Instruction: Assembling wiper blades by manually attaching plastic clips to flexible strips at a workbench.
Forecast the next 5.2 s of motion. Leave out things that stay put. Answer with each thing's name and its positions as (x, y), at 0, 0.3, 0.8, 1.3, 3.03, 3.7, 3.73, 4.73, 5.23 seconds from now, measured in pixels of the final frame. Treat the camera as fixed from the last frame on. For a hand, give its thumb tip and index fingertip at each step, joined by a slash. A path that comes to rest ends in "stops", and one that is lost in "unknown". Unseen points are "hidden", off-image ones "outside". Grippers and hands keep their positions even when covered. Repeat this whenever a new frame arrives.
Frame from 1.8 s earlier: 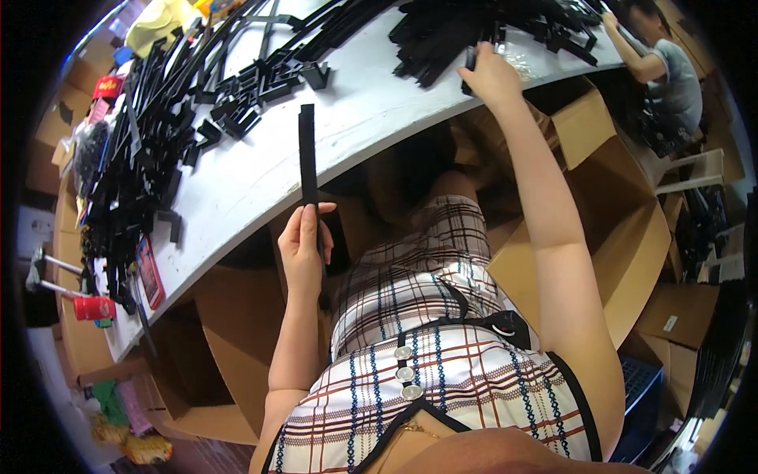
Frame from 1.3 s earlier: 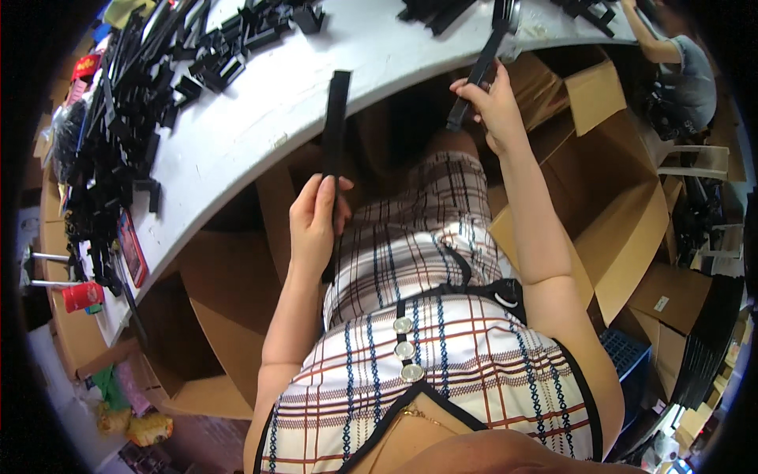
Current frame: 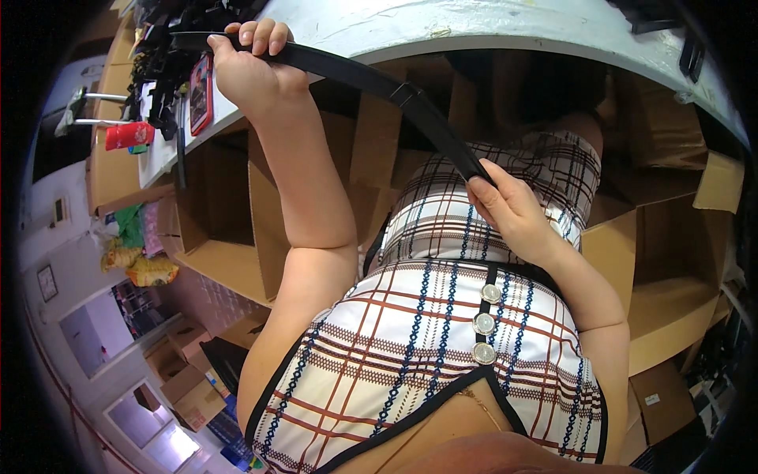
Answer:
long black plastic strip: (296, 56) (295, 60) (295, 57) (275, 48) hidden hidden hidden hidden hidden
black plastic strip: (456, 148) (459, 145) (455, 145) (440, 153) (270, 32) outside outside outside outside
black plastic corner clip: outside outside outside outside outside (448, 8) (445, 8) (430, 25) (432, 31)
left hand: (204, 40)/(231, 32) (202, 48)/(223, 39) (200, 47)/(219, 38) (192, 16)/(216, 12) outside unknown
right hand: (472, 179)/(472, 196) (475, 179)/(470, 184) (471, 181)/(469, 188) (470, 196)/(466, 192) unknown

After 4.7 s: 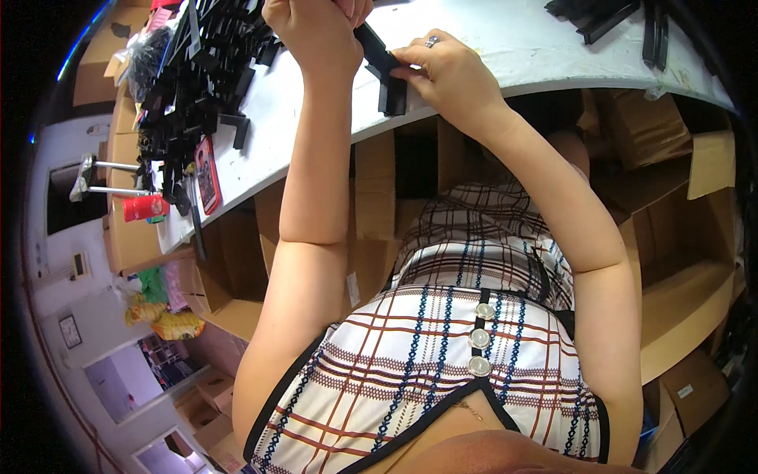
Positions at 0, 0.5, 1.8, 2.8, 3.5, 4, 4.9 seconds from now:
black plastic strip: (649, 33) (649, 33) hidden (637, 33) (319, 160) (342, 193) (357, 181)
long black plastic strip: hidden hidden hidden hidden hidden outside (471, 25)
left hand: outside outside/(339, 1) (388, 138)/(399, 126) (492, 168)/(510, 155) (361, 141)/(346, 121) (374, 180)/(363, 172) (384, 166)/(375, 156)
right hand: (402, 68)/(395, 54) (401, 76)/(394, 64) (597, 18)/(611, 10) (630, 33)/(648, 48) (455, 7)/(459, 3) outside (408, 23)/(386, 15)

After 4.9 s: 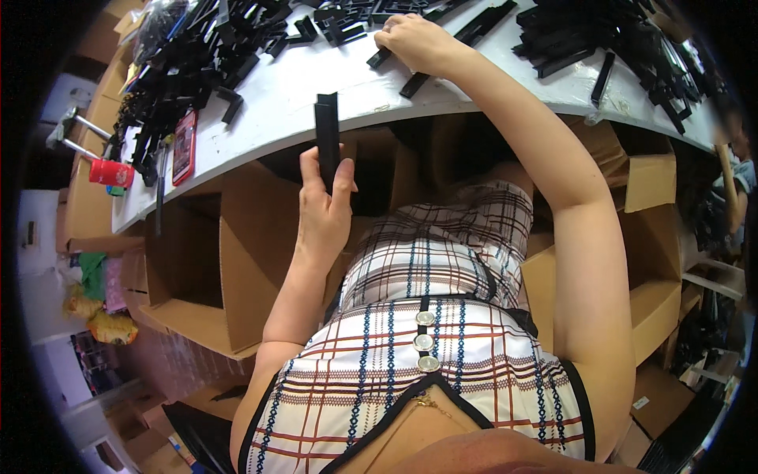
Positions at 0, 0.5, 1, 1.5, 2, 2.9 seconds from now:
black plastic strip: (328, 154) (341, 162) (273, 147) (277, 141) (289, 133) (234, 125)
long black plastic strip: (397, 41) (458, 91) (419, 206) (408, 199) (410, 197) (367, 189)
left hand: (346, 162)/(338, 153) (340, 173)/(344, 150) (213, 115)/(246, 111) (218, 106)/(245, 112) (239, 100)/(273, 111) (197, 119)/(244, 100)
right hand: (394, 47)/(377, 36) (428, 108)/(406, 74) (402, 210)/(396, 193) (392, 202)/(386, 199) (396, 200)/(390, 206) (379, 199)/(371, 195)

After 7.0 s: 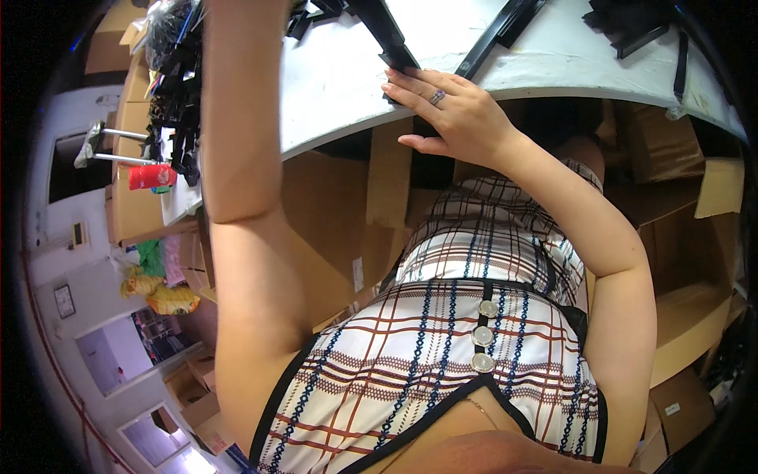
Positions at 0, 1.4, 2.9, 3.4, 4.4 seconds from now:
long black plastic strip: (379, 24) (374, 36) (378, 41) (373, 55) outside
right hand: (404, 136)/(387, 86) (392, 137)/(379, 82) (397, 63)/(399, 53) (395, 72)/(398, 62) (447, 41)/(455, 27)

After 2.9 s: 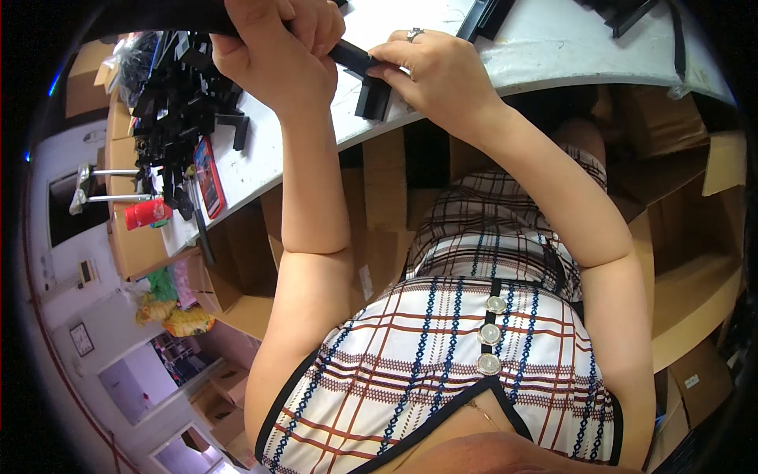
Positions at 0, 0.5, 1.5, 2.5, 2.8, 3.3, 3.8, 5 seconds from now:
black plastic strip: (178, 14) outside outside hidden hidden hidden hidden hidden
long black plastic strip: (346, 55) (343, 70) (203, 4) hidden hidden hidden hidden hidden
long black plastic strip: (488, 17) (488, 17) (488, 17) outside outside (450, 162) (446, 140) (272, 127)
black plastic strip: (679, 41) (679, 41) (679, 41) (679, 41) (679, 41) (679, 41) (635, 14) (438, 194)
left hand: outside/(278, 21) outside/(289, 23) outside (457, 3)/(447, 1) (433, 32)/(424, 21) (449, 142)/(460, 108) (455, 136)/(459, 107) (170, 136)/(183, 138)
right hand: (375, 68)/(376, 57) (374, 78)/(377, 67) (424, 38)/(431, 22) (561, 17)/(553, 1) outside/(471, 0) (456, 205)/(458, 184) outside/(640, 22) (473, 200)/(465, 196)

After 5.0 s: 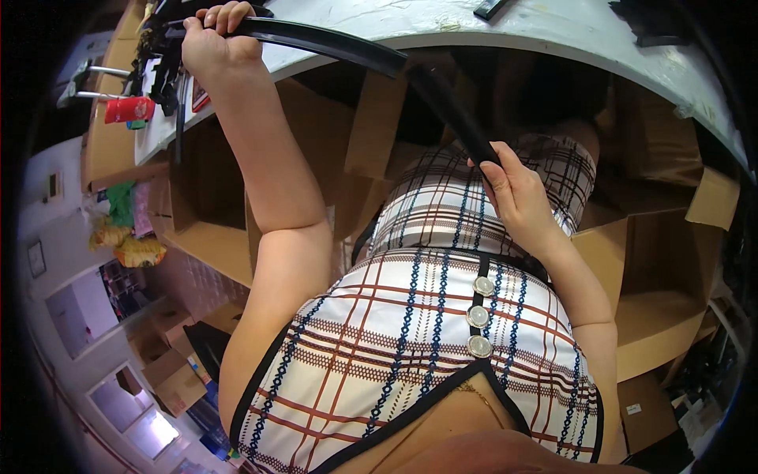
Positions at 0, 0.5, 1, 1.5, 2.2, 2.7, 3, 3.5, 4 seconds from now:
long black plastic strip: (290, 34) (296, 27) (311, 35) (332, 31) (337, 28) (327, 27) (324, 22) (328, 25) (336, 27)
black plastic strip: (468, 133) (504, 124) (556, 144) (542, 121) (543, 118) (543, 120) (540, 118) (552, 127) (552, 124)
left hand: (179, 23)/(191, 25) (186, 12)/(203, 11) (211, 23)/(226, 17) (223, 25)/(240, 16) (197, 21)/(222, 12) (184, 25)/(208, 15) (172, 19)/(198, 11) (194, 18)/(211, 18) (201, 17)/(219, 16)
right hand: (487, 161)/(476, 157) (496, 157)/(486, 148) (543, 142)/(554, 128) (556, 136)/(561, 133) (558, 133)/(562, 132) (558, 140)/(561, 135) (555, 139)/(555, 134) (565, 150)/(572, 139) (567, 143)/(572, 134)

